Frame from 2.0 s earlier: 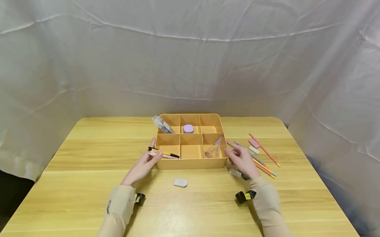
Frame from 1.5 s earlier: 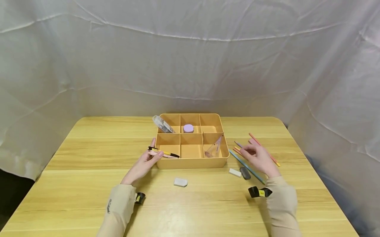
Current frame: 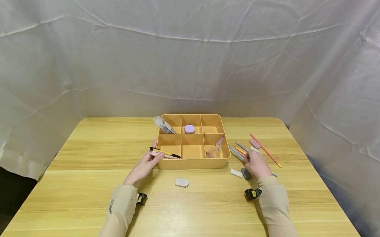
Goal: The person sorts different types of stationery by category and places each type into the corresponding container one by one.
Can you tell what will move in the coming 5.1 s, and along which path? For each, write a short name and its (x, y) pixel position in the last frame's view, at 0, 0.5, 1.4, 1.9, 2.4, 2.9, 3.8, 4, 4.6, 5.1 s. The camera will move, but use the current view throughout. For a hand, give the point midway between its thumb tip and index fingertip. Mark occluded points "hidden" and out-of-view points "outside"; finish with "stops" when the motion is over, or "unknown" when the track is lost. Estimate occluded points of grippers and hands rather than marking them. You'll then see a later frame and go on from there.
blue pencil: (242, 159) (246, 141) (246, 130) (245, 134) (239, 136) (226, 127) (219, 125) (219, 126) (219, 128) (219, 130)
right hand: (247, 162) (248, 144) (250, 136) (251, 138) (244, 139) (230, 126) (225, 122) (225, 124) (223, 127) (223, 128)

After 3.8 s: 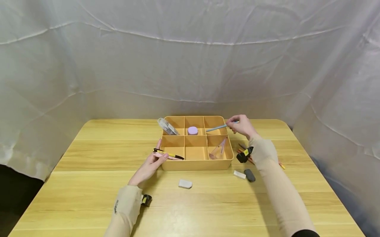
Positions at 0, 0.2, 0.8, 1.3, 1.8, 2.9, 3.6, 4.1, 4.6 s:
red pencil with yellow end: (282, 166) (282, 166) (282, 166) (282, 166) (282, 166) (282, 166) (282, 166) (267, 151) (264, 139)
right hand: (228, 124) (228, 125) (226, 128) (226, 129) (229, 131) (251, 140) (271, 148) (275, 155) (271, 144)

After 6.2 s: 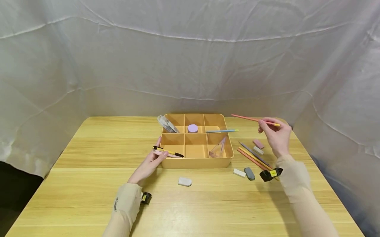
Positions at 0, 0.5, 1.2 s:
red pencil with yellow end: (255, 120) (243, 119) (230, 125)
right hand: (260, 121) (248, 117) (235, 121)

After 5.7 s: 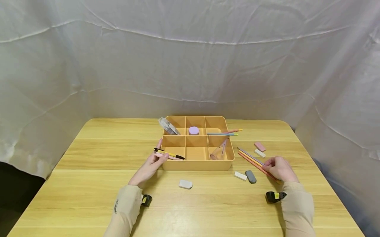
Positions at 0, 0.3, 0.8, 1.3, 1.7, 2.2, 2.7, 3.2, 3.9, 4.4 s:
purple pencil: (259, 162) (259, 162) (261, 154) (265, 146) (269, 139) (270, 136) (269, 137) (268, 136) (255, 133) (241, 132)
right hand: (265, 167) (265, 168) (266, 162) (271, 151) (275, 146) (275, 144) (273, 142) (275, 139) (262, 134) (248, 132)

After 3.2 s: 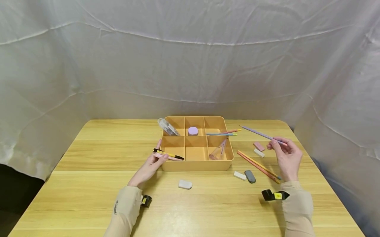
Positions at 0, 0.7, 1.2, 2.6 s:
purple pencil: (265, 136) (252, 132) (239, 131) (225, 131)
right hand: (273, 139) (261, 134) (247, 132) (235, 126)

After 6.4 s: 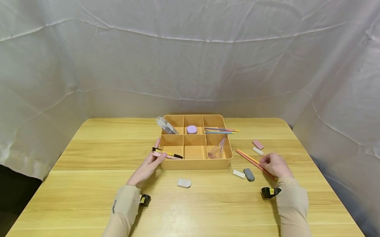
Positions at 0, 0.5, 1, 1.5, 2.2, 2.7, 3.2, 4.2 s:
yellow pencil: (258, 163) (259, 160) (260, 155) (261, 147) (263, 141) (262, 138) (259, 132) (245, 120)
right hand: (262, 165) (263, 162) (263, 158) (265, 150) (268, 144) (266, 140) (265, 135) (250, 121)

